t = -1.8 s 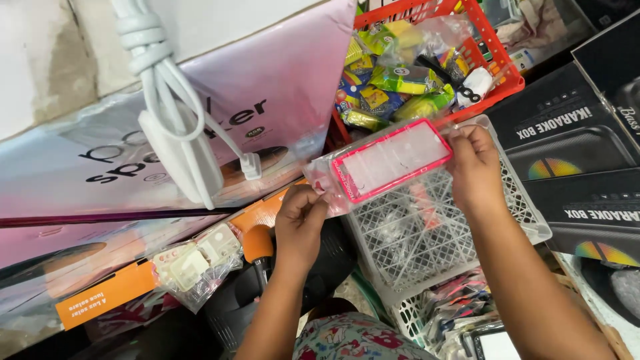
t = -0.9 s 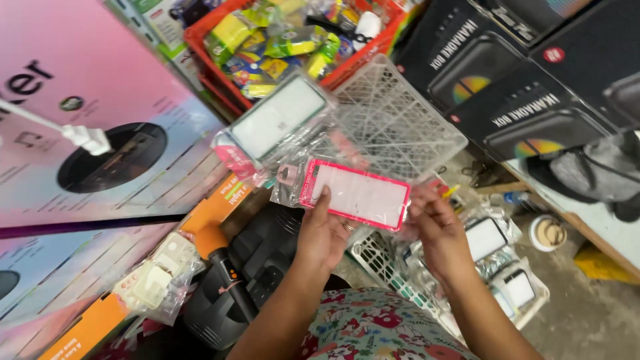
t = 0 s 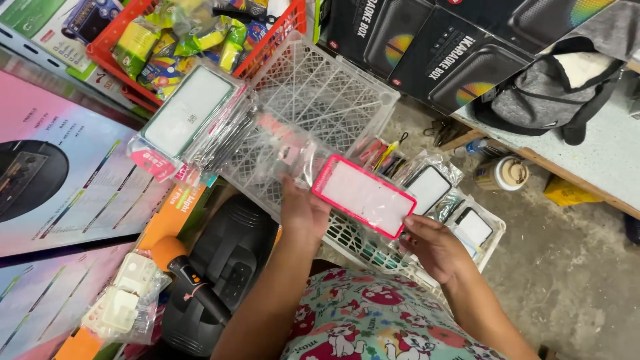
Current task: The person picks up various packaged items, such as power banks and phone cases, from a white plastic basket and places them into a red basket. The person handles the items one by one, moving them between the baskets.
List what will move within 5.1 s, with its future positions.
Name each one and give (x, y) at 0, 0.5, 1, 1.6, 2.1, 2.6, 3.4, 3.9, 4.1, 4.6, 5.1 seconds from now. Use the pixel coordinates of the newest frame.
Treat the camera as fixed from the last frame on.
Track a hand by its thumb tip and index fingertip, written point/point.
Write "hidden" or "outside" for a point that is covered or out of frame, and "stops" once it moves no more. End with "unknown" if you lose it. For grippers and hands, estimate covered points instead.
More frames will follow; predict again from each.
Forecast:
pink-rimmed phone case: (364, 196) (440, 205) (405, 190) (393, 198) (419, 212) (414, 200) stops
clear plastic sleeve: (325, 176) (321, 166) (389, 191) (386, 191) (421, 202) (417, 196) (422, 195) stops
left hand: (283, 172)/(306, 158) (266, 163)/(288, 149) (346, 166)/(372, 159) (377, 178)/(373, 159) (414, 209)/(409, 194) (381, 218)/(374, 207) (351, 205)/(349, 199) (224, 207)/(213, 205) (178, 202)/(182, 199) (175, 180)/(180, 187) (175, 174)/(176, 180)
right hand: (412, 222)/(408, 221) (480, 237)/(473, 231) (437, 229)/(430, 226) (432, 235)/(431, 232) (440, 187)/(442, 177) (439, 187)/(444, 185) (433, 172)/(449, 150) (349, 115)/(350, 102) (298, 98)/(302, 88) (230, 80)/(226, 72) (238, 76)/(238, 78)

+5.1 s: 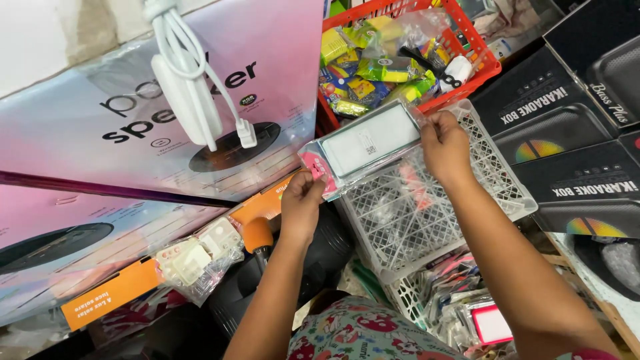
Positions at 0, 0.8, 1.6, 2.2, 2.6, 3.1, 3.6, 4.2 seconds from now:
green-rimmed phone case: (369, 140) (394, 194) (451, 266) (492, 305) (533, 332) (495, 304) (476, 297) (519, 347)
clear sleeve with pink header: (359, 146) (381, 197) (440, 261) (441, 263) (438, 256) (476, 289) (468, 285) (526, 339)
left hand: (322, 179)/(319, 185) (364, 222)/(362, 195) (430, 265)/(433, 255) (397, 239)/(434, 242) (398, 234)/(421, 222) (437, 255)/(467, 258) (479, 294)/(473, 269) (531, 342)/(530, 310)
right hand: (425, 126)/(425, 127) (445, 206)/(446, 189) (498, 304)/(494, 295) (522, 343)/(517, 333) outside outside/(523, 349) (494, 345)/(486, 336) (551, 337)/(564, 312)

